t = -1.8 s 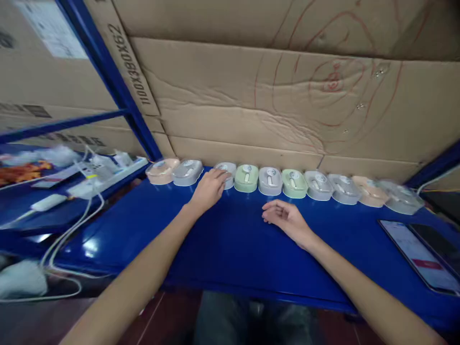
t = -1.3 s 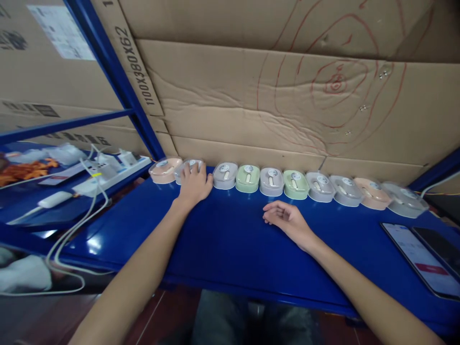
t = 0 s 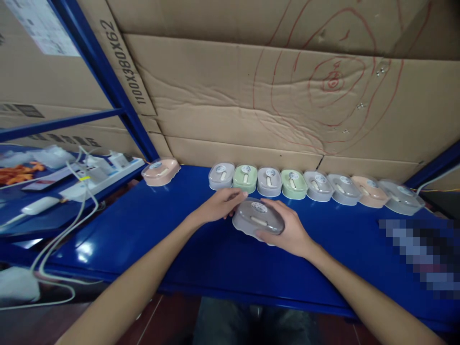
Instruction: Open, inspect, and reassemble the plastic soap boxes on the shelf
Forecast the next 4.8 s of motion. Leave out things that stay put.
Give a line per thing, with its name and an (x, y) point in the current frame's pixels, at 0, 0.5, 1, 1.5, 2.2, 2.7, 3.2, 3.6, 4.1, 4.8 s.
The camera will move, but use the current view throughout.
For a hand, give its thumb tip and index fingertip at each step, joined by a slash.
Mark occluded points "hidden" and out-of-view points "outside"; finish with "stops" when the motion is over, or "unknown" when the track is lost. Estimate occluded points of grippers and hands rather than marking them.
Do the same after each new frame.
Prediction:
gray slotted soap box shell: (257, 221) (263, 207) (257, 205) (252, 204) (251, 198) (261, 213) (284, 196) (289, 195) (264, 209) (259, 206)
clear lid of gray soap box: (259, 215) (270, 202) (267, 211) (272, 206) (272, 206) hidden hidden hidden hidden hidden
left hand: (249, 195)/(241, 206) (256, 208)/(261, 194) unknown
right hand: (256, 234)/(259, 201) (266, 211)/(269, 192) (270, 228)/(268, 199) (267, 217)/(266, 195) (272, 209)/(265, 197) (260, 225)/(263, 194) (294, 193)/(281, 190) (303, 192)/(284, 187) (260, 220)/(270, 188) (269, 212)/(266, 191)

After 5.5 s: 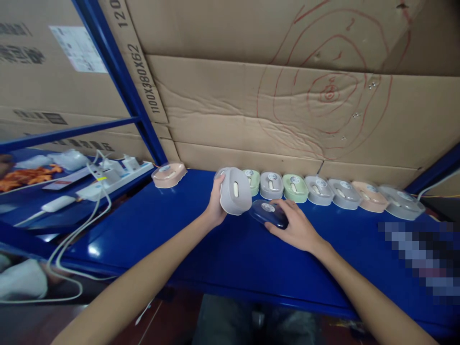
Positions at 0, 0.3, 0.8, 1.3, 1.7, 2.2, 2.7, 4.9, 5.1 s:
gray slotted soap box shell: (235, 191) (238, 188) (261, 203) (262, 207) (259, 203) (262, 205) (258, 206) hidden (202, 179)
clear lid of gray soap box: (268, 213) (272, 195) (270, 201) (270, 203) (268, 201) (270, 202) (259, 204) hidden (202, 175)
left hand: (226, 172)/(235, 175) (228, 172)/(239, 175) (260, 200)/(258, 187) (260, 202)/(262, 189) (259, 200)/(259, 186) (260, 201)/(264, 190) (260, 204)/(259, 192) unknown
right hand: (267, 223)/(268, 206) (277, 201)/(273, 195) (268, 211)/(274, 190) (267, 212)/(272, 192) (265, 215)/(271, 193) (263, 217)/(273, 194) (271, 204)/(270, 199) (261, 213)/(256, 224) (260, 215)/(255, 224)

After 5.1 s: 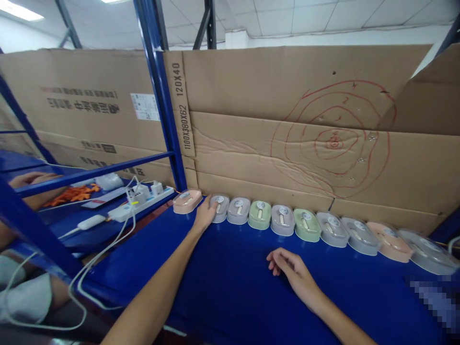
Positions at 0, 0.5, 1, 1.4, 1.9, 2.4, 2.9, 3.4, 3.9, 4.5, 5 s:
peach slotted soap box shell: (187, 202) (187, 202) (193, 199) (194, 202) (186, 195) (260, 207) (279, 242) (276, 236) (274, 245) stops
clear lid of peach soap box: (187, 197) (187, 197) (192, 195) (194, 197) (184, 190) (259, 203) (277, 245) (277, 245) (281, 252) stops
left hand: (216, 201)/(214, 196) (220, 200)/(217, 194) (198, 200)/(186, 196) (205, 204)/(184, 199) (198, 193)/(177, 187) (258, 224)/(246, 198) (268, 229)/(274, 218) (273, 233)/(279, 225) (278, 253)/(277, 221) (278, 253)/(278, 227) (278, 253)/(277, 226)
right hand: (273, 252)/(267, 261) (274, 253)/(267, 262) (274, 253)/(268, 263) (274, 253)/(268, 263) (274, 253)/(268, 263) (288, 240)/(277, 238) (281, 250)/(280, 237) (280, 249)/(282, 236) (276, 264)/(279, 228) (278, 260)/(280, 230) (278, 260)/(278, 226)

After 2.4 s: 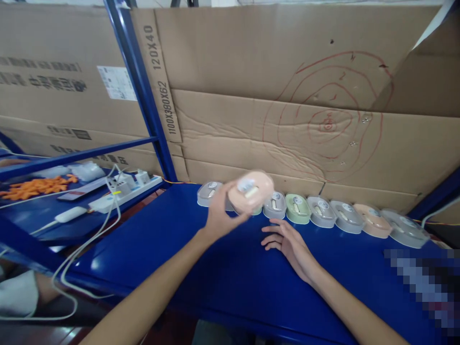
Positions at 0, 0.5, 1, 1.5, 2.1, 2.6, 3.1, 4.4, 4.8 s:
peach slotted soap box shell: (251, 193) (270, 227) (267, 221) (265, 230) (263, 230) (263, 231) (263, 231) (263, 226) (249, 208)
clear lid of peach soap box: (249, 189) (268, 230) (268, 229) (272, 236) (273, 234) (272, 235) (272, 236) (274, 230) (289, 224)
left hand: (250, 210)/(237, 185) (260, 214)/(266, 203) (265, 218)/(270, 210) (270, 236)/(269, 207) (269, 237)/(269, 212) (270, 237)/(269, 211) (270, 235)/(269, 212) (266, 229)/(264, 208) (248, 200)/(250, 194)
right hand: (279, 224)/(269, 223) (272, 234)/(271, 221) (271, 233)/(274, 221) (268, 246)/(270, 214) (270, 243)/(272, 215) (269, 243)/(270, 211) (268, 242)/(269, 212) (270, 238)/(272, 216) (278, 232)/(291, 205)

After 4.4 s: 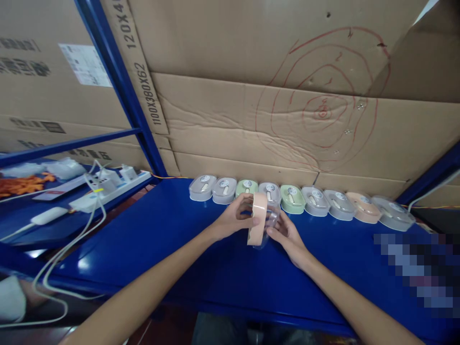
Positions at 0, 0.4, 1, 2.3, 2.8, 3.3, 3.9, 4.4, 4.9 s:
peach slotted soap box shell: (257, 218) (242, 201) (245, 201) (270, 251) (270, 251) (270, 253) (272, 217) (267, 219) (262, 211)
clear lid of peach soap box: (269, 221) (283, 215) (271, 224) (270, 221) (270, 221) (270, 221) hidden hidden hidden
cream tray of peach soap box: hidden hidden hidden (236, 209) (219, 229) (219, 228) hidden hidden hidden
left hand: (260, 221)/(258, 200) (241, 193)/(243, 187) (243, 195)/(242, 184) (237, 220)/(231, 190) (214, 249)/(218, 213) (213, 244)/(216, 209) (264, 241)/(268, 202) (260, 218)/(263, 202) (253, 208)/(256, 198)
right hand: (265, 230)/(266, 208) (273, 223)/(286, 196) (268, 227)/(270, 206) (279, 271)/(265, 246) (278, 271)/(265, 240) (279, 270)/(268, 237) (272, 237)/(273, 209) (270, 236)/(270, 208) (282, 216)/(281, 203)

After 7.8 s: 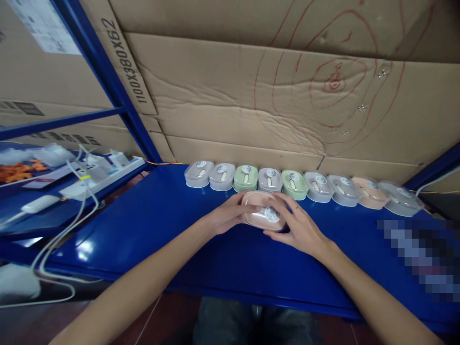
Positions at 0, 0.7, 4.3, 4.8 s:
peach slotted soap box shell: (263, 211) (263, 212) (169, 165) (168, 165)
clear lid of peach soap box: (264, 213) (265, 214) (168, 161) (167, 161)
left hand: (262, 209)/(264, 195) (263, 209)/(265, 198) (178, 170)/(171, 163) (179, 173)/(172, 163)
right hand: (266, 232)/(263, 200) (267, 231)/(264, 201) (389, 191)/(387, 194) unknown

